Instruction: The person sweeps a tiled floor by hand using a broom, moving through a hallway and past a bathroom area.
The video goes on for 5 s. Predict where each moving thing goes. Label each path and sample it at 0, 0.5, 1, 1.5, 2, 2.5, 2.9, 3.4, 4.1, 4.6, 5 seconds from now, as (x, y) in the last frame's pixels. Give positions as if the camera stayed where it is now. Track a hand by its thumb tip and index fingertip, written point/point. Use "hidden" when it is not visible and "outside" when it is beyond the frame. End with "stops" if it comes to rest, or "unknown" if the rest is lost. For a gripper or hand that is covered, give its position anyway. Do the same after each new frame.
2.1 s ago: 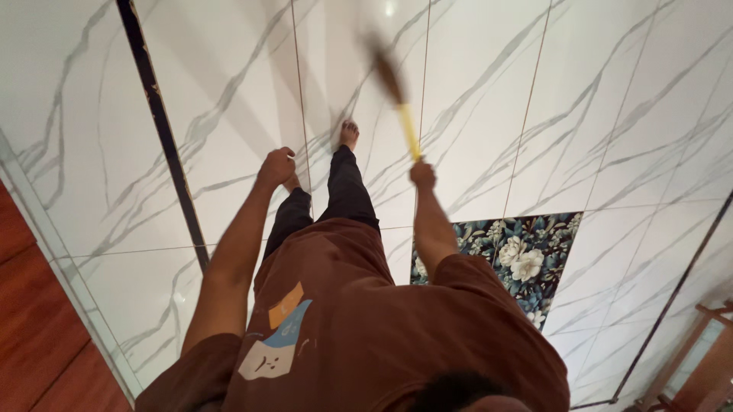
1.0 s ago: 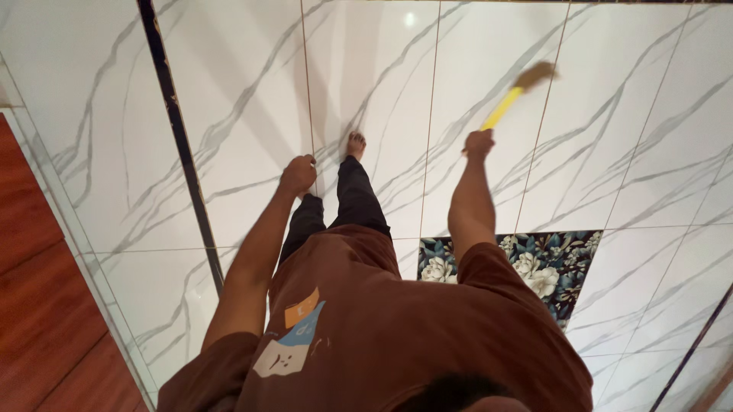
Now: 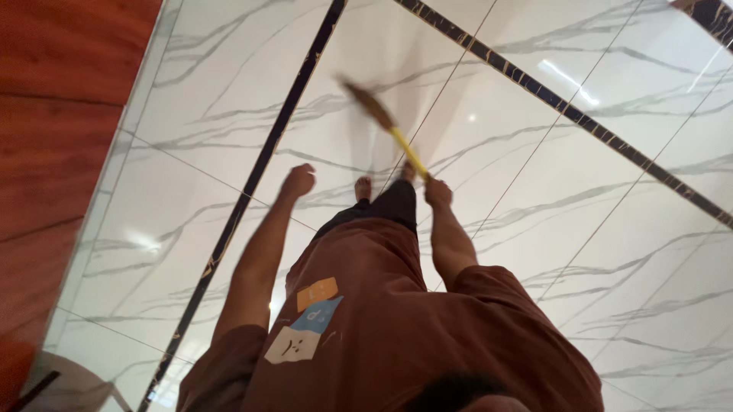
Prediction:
grass broom with yellow handle: (395, 132) (468, 138) (254, 47) (453, 172) (254, 131) (420, 260) (296, 192) (379, 280) (224, 280) (335, 325) (214, 330)
left hand: (312, 172)/(315, 167) (288, 127)/(290, 120) (253, 105)/(260, 101) (223, 119)/(228, 115) (234, 162)/(242, 158) (233, 197)/(240, 193) (255, 221)/(260, 218) (235, 249)/(242, 244) (209, 289)/(216, 283) (199, 317)/(206, 309) (206, 347)/(213, 339)
right hand: (425, 180)/(426, 172) (426, 176)/(445, 174) (317, 103)/(315, 86) (401, 172)/(406, 170) (290, 192)/(293, 186) (376, 260)/(379, 262) (303, 259)/(309, 245) (350, 314)/(357, 311) (252, 321)/(257, 329) (299, 356)/(313, 355) (236, 368)/(243, 356)

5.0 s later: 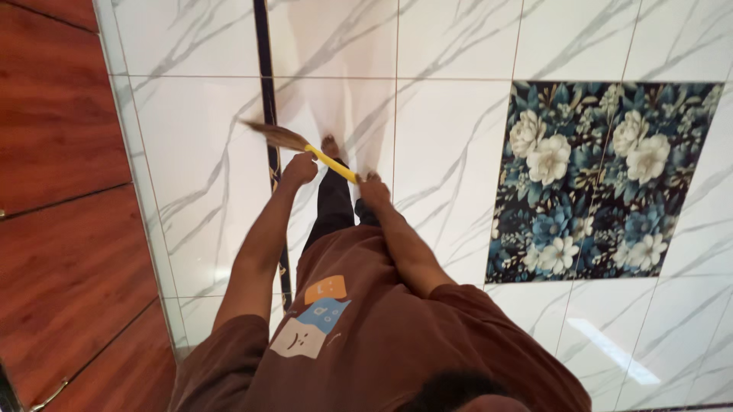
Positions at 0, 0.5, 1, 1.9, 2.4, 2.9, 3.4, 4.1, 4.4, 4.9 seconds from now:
grass broom with yellow handle: (312, 150) (499, 150) (320, 242) (366, 279) (496, 281) (357, 361) (455, 331) (509, 379) (473, 372) (510, 403)
left hand: (313, 164)/(316, 159) (331, 205)/(335, 200) (314, 242)/(316, 235) (348, 295)/(346, 289) (366, 328)/(367, 320) (363, 348)/(364, 341) (359, 371)/(360, 363) (397, 395)/(397, 387) (413, 400)/(413, 392) (411, 401)/(411, 392)
right hand: (358, 182)/(357, 168) (461, 193)/(462, 193) (363, 261)/(370, 260) (406, 313)/(406, 299) (467, 320)/(483, 309) (388, 370)/(392, 368) (439, 370)/(453, 359) (488, 405)/(497, 398) outside/(474, 407) outside

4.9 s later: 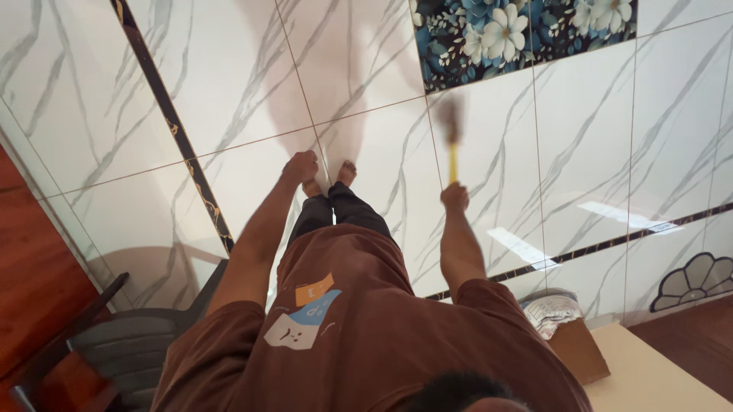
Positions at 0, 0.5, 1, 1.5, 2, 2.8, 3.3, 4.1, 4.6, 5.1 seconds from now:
grass broom with yellow handle: (452, 147) (359, 122) (479, 112) (320, 79) (444, 28) outside outside outside outside outside
left hand: (313, 164)/(315, 160) (325, 157)/(326, 154) (318, 153)/(319, 148) (306, 108)/(307, 104) (256, 69)/(260, 68) outside outside outside outside outside
right hand: (449, 185)/(454, 184) (392, 182)/(396, 165) (448, 151)/(454, 156) (357, 137)/(365, 130) (411, 74)/(424, 76) (402, 16)/(409, 18) outside outside outside outside

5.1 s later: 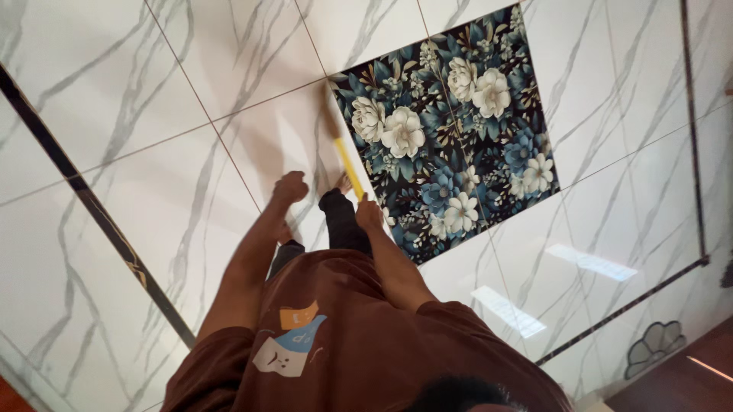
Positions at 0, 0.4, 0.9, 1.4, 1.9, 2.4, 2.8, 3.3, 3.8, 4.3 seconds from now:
grass broom with yellow handle: (339, 143) (418, 150) (450, 144) (496, 167) (373, 45) (467, 76) outside (544, 49) outside (598, 4)
left hand: (303, 185)/(304, 172) (348, 164)/(348, 158) (377, 153)/(379, 146) (377, 117)/(380, 112) (366, 49)/(367, 45) (372, 30)/(373, 27) (437, 16)/(435, 15) outside/(454, 3) outside outside
right hand: (358, 203)/(367, 190) (437, 193)/(444, 192) (441, 205)/(451, 199) (471, 184)/(472, 188) (359, 106)/(367, 113) (444, 111)/(449, 113) (435, 57)/(441, 52) (527, 77)/(526, 85) (503, 9)/(507, 5) (569, 15)/(567, 26)

